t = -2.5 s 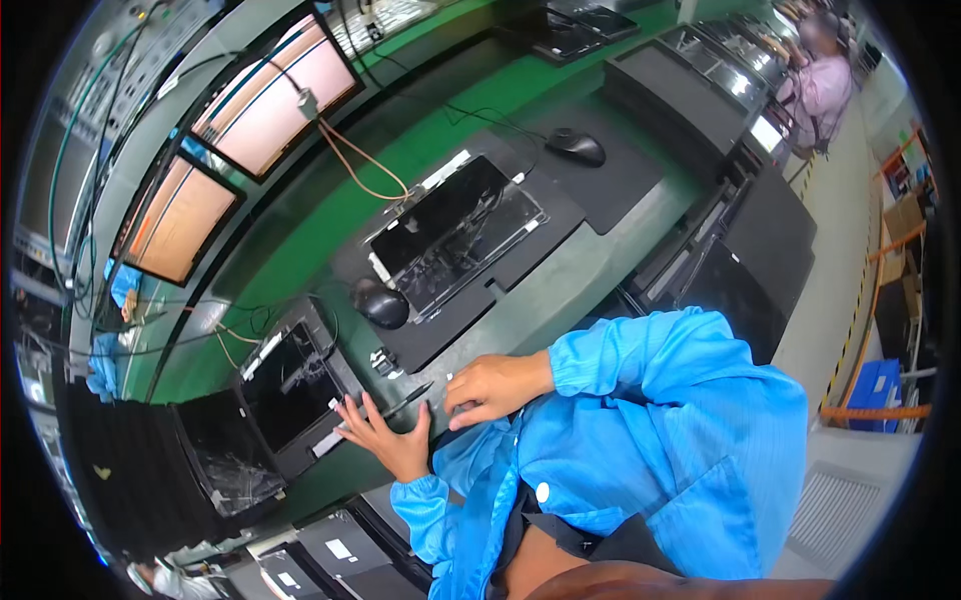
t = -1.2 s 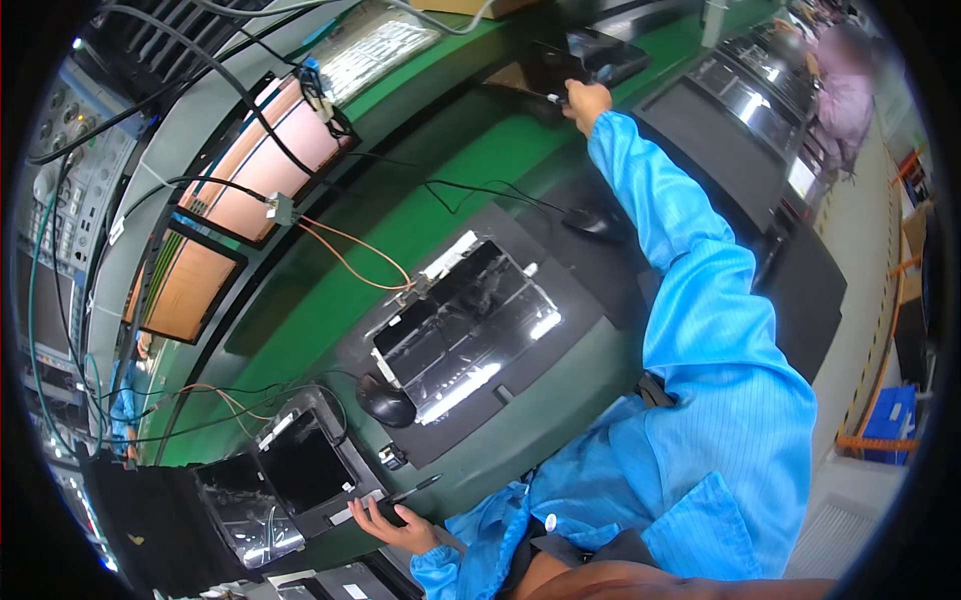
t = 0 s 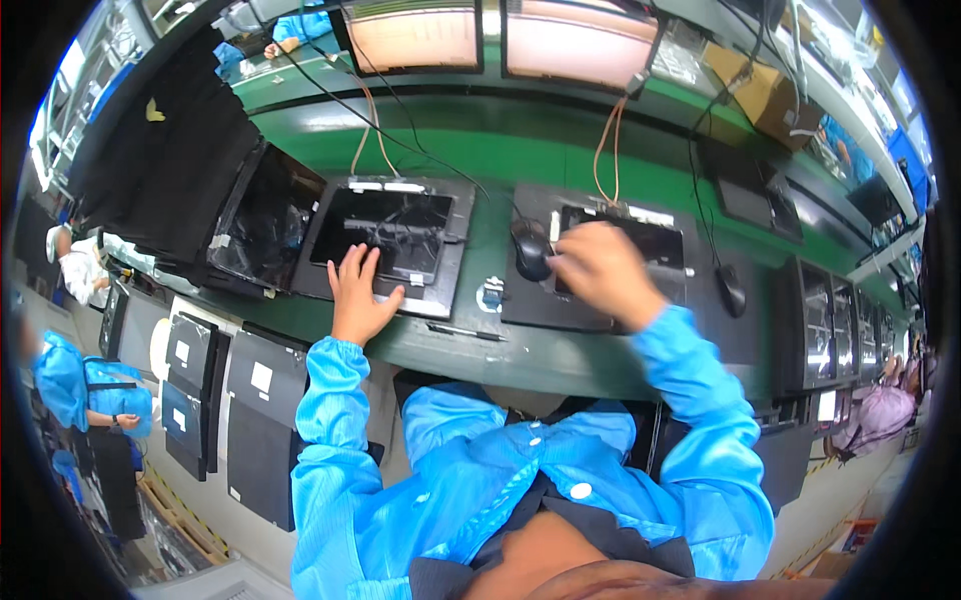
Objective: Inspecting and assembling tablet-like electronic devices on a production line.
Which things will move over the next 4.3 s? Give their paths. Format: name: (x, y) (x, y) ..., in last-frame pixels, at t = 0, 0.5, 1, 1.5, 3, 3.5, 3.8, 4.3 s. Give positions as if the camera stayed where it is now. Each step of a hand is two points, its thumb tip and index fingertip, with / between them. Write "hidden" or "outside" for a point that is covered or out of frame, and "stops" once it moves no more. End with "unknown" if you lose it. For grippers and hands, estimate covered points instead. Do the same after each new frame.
film-wrapped black tablet: (383, 232) (379, 230) (278, 315) (259, 450) (252, 446) stops
film-wrapped black tablet: (785, 214) hidden hidden hidden (748, 185) (738, 276) (392, 311) (320, 339)
black cable with plug: hidden (457, 216) hidden hidden (478, 209) (478, 209) (483, 208) (488, 207)
left hand: (398, 295)/(376, 255) (392, 289)/(381, 245) (308, 341)/(295, 331) (242, 459)/(244, 456) (513, 341)/(509, 348) (566, 364)/(605, 325) (395, 355)/(390, 325) (324, 379)/(320, 352)
right hand: (561, 268)/(564, 252) (459, 244)/(464, 232) (520, 220)/(524, 179) (527, 251)/(536, 220) (771, 222)/(772, 208) (766, 341)/(778, 332) (538, 274)/(530, 254) (505, 232)/(499, 229)

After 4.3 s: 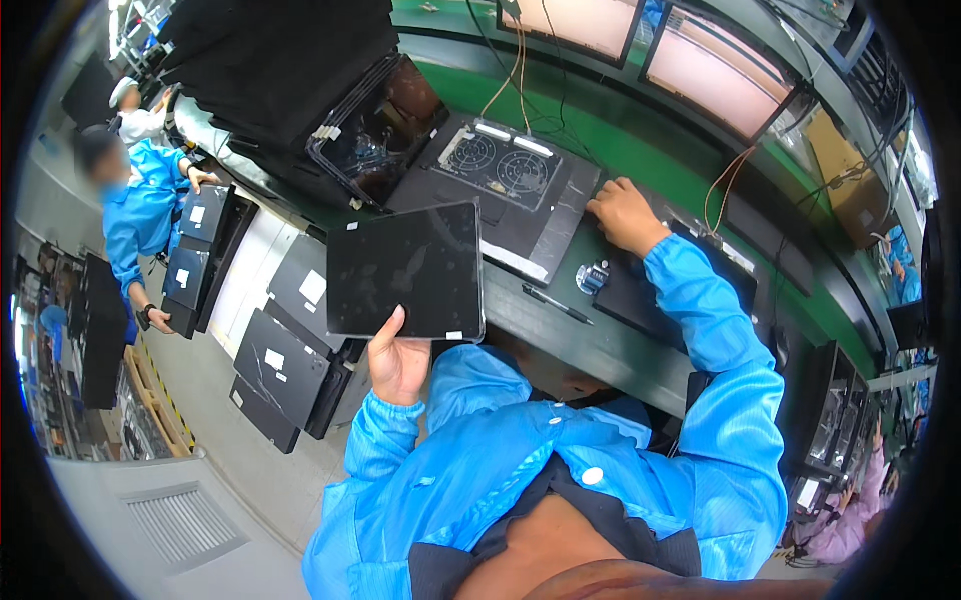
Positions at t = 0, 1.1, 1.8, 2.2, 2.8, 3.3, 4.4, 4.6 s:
film-wrapped black tablet: (405, 273) (469, 238) (504, 183) (493, 190) stops
flat black foam sheet: (769, 247) (769, 247) (769, 247) (769, 247) (777, 234) (845, 350) (204, 365) (213, 355)
black pen: (557, 304) (557, 304) (557, 304) (557, 304) (557, 304) (557, 304) (543, 296) (515, 326)
black cable with plug: (595, 198) (552, 257) (564, 227) (569, 213) hidden hidden hidden hidden
left hand: (399, 315)/(401, 286) (465, 269)/(473, 250) (464, 222)/(452, 187) (455, 216)/(451, 186) (454, 217)/(448, 195) (474, 267)/(471, 250) (239, 435)/(239, 419) (247, 415)/(245, 399)
right hand: (606, 226)/(601, 221) (550, 278)/(557, 257) (540, 244)/(561, 215) (804, 246)/(813, 253) (825, 265)/(818, 265) (832, 456)/(854, 455) (568, 315)/(578, 307) (536, 343)/(544, 335)

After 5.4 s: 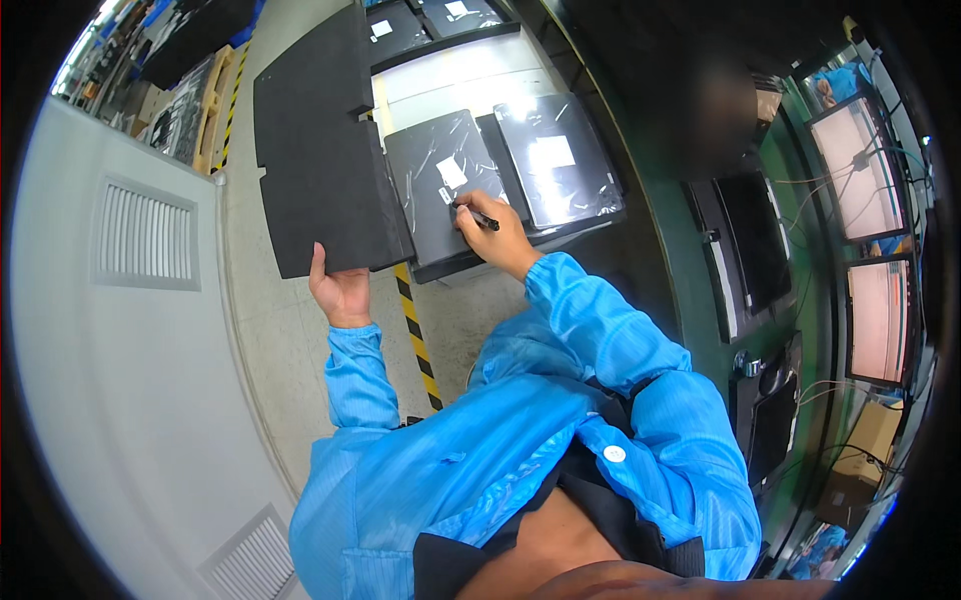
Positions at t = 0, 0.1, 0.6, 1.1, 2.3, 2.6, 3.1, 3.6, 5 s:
film-wrapped black tablet: (725, 114) (725, 114) (725, 114) (725, 114) (734, 106) (718, 114) (702, 145) (753, 146) hidden
flat black foam sheet: (324, 150) (326, 147) (387, 134) (514, 170) (640, 82) stops
black pen: (479, 217) (476, 215) (594, 239) (630, 256) (687, 278) stops
left hand: (316, 249)/(321, 228) (314, 248)/(318, 229) (325, 232)/(339, 212) (416, 184)/(400, 187) (675, 134)/(646, 106) (691, 160)/(652, 117) (706, 181)/(673, 139) (707, 177)/(690, 159) unknown
right hand: (461, 215)/(460, 207) (460, 216)/(459, 208) (581, 236)/(580, 214) (631, 262)/(638, 240) (768, 143)/(780, 137) (759, 96)/(754, 105) (761, 126)/(760, 125) (789, 148)/(779, 145) unknown

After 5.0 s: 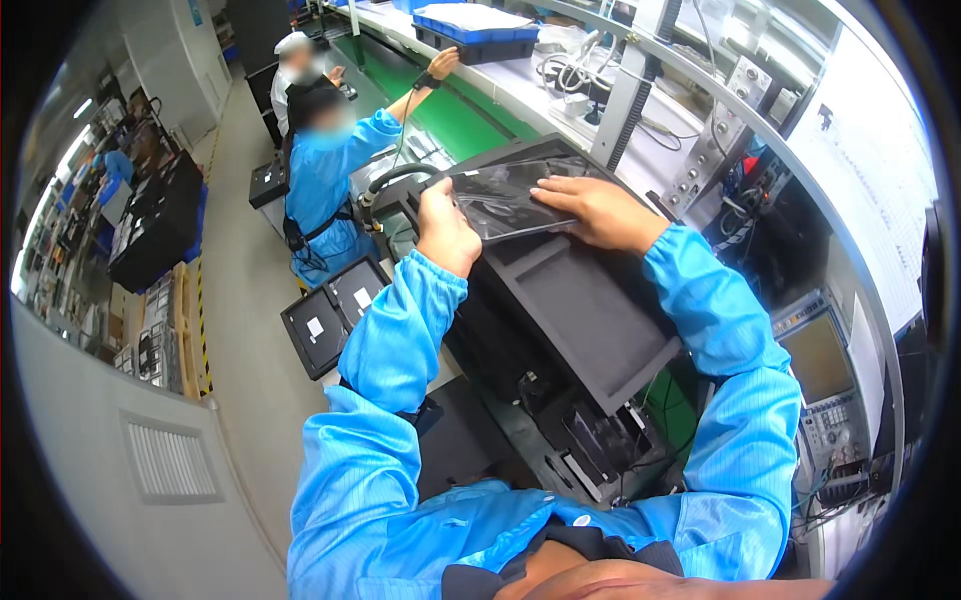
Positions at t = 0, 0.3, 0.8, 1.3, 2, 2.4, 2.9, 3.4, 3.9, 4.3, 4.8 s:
film-wrapped black tablet: (677, 524) (677, 524) (677, 524) (677, 524) (677, 524) (677, 524) (677, 524) (677, 524) (677, 524) (679, 529) (538, 474)
film-wrapped black tablet: (514, 195) (617, 261) (611, 302) (609, 283) (609, 283) (609, 283) hidden hidden hidden hidden hidden
film-wrapped black tablet: (503, 214) (520, 193) (537, 196) (524, 191) (524, 191) (524, 191) hidden hidden hidden hidden hidden
black two-slot foam tray: (548, 270) (548, 270) (548, 270) (572, 253) (519, 217) (475, 210) hidden hidden hidden hidden hidden
left hand: (447, 179)/(472, 174) (466, 207)/(431, 182) (474, 202)/(426, 175) (497, 225)/(448, 216) (434, 204)/(410, 194) (482, 471)/(482, 464) (554, 439)/(554, 426) (582, 451)/(586, 432) (635, 530)/(648, 531) (662, 552)/(686, 537) (505, 472)/(505, 457)
right hand: (561, 232)/(537, 192) (686, 263)/(650, 238) (656, 329)/(625, 288) (711, 284)/(714, 273) (679, 268)/(687, 254) (585, 523)/(591, 505) (585, 529)/(585, 522) (588, 537)/(593, 534) (691, 551)/(699, 543) (698, 555)/(704, 553) (699, 546)/(709, 538)

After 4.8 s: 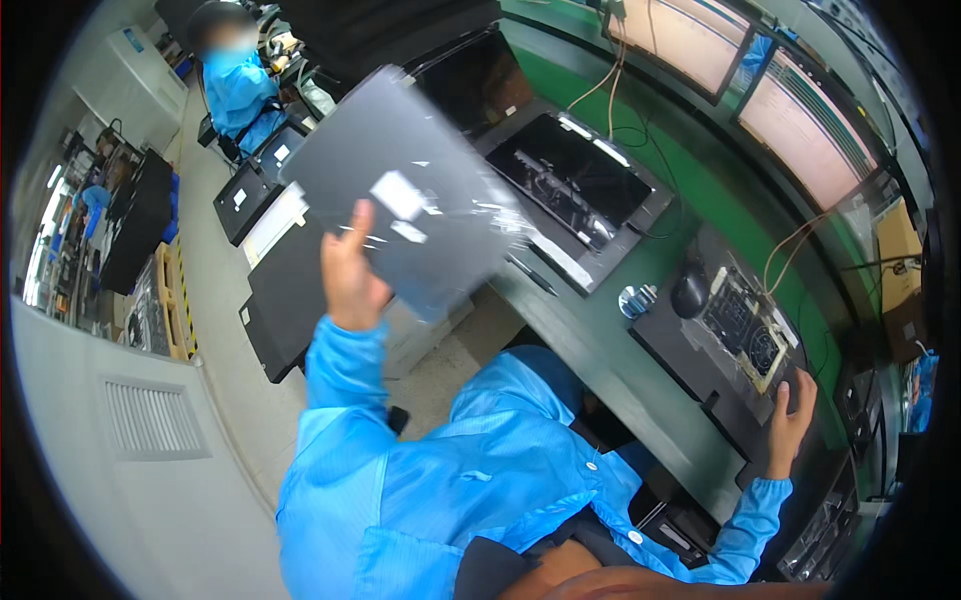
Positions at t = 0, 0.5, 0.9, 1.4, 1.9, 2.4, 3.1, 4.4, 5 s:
film-wrapped black tablet: (408, 192) (325, 231) (354, 228) stops
film-wrapped black tablet: (569, 180) (569, 180) (569, 180) (569, 180) (569, 180) (569, 180) (569, 180) (569, 180) (543, 178)
film-wrapped black tablet: (873, 408) (873, 408) (873, 408) (873, 408) (858, 354) (861, 346) (886, 425) (455, 91) (455, 91)
left hand: (365, 212)/(372, 197) (313, 248)/(305, 238) (588, 349)/(573, 347) (669, 433)/(661, 429) (659, 436)/(652, 432) (655, 430)/(651, 427) (667, 420)/(658, 416) (553, 242)/(556, 203) (516, 203)/(542, 187)
right hand: (789, 389)/(800, 373) (774, 390)/(793, 374) (786, 441)/(808, 433) (782, 434)/(802, 428) (853, 382)/(839, 393) (853, 373)/(844, 379) (868, 450)/(865, 452) (664, 254)/(674, 241) (636, 222)/(653, 192)

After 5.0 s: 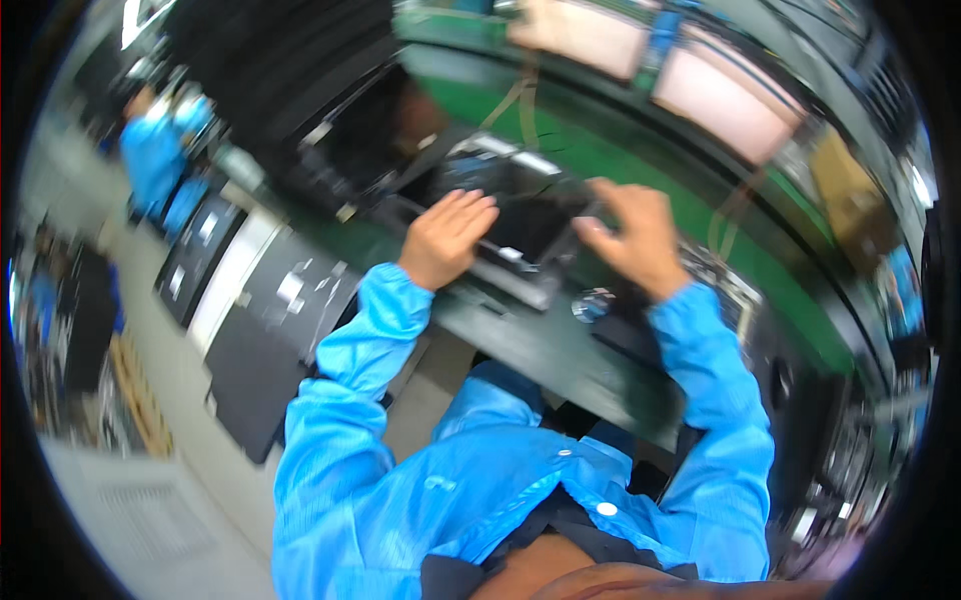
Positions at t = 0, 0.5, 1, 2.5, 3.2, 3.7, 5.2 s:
film-wrapped black tablet: (488, 202) (252, 358) (248, 356) (258, 362) stops
film-wrapped black tablet: hidden hidden hidden (562, 283) (444, 252) (464, 260) (513, 199)
black cable with plug: (600, 229) (600, 229) (600, 229) hidden (567, 247) (560, 284) (621, 209)
left hand: (465, 233)/(489, 212) (215, 363)/(221, 357) (231, 346)/(222, 368) (550, 313)/(559, 293) (420, 283)/(433, 263) (440, 292)/(451, 271) (479, 208)/(458, 209)
right hand: (589, 229)/(601, 196) (624, 256)/(637, 238) (633, 294)/(654, 264) (640, 374)/(654, 349) (575, 266)/(578, 249) (565, 301)/(566, 283) (546, 283)/(564, 232)

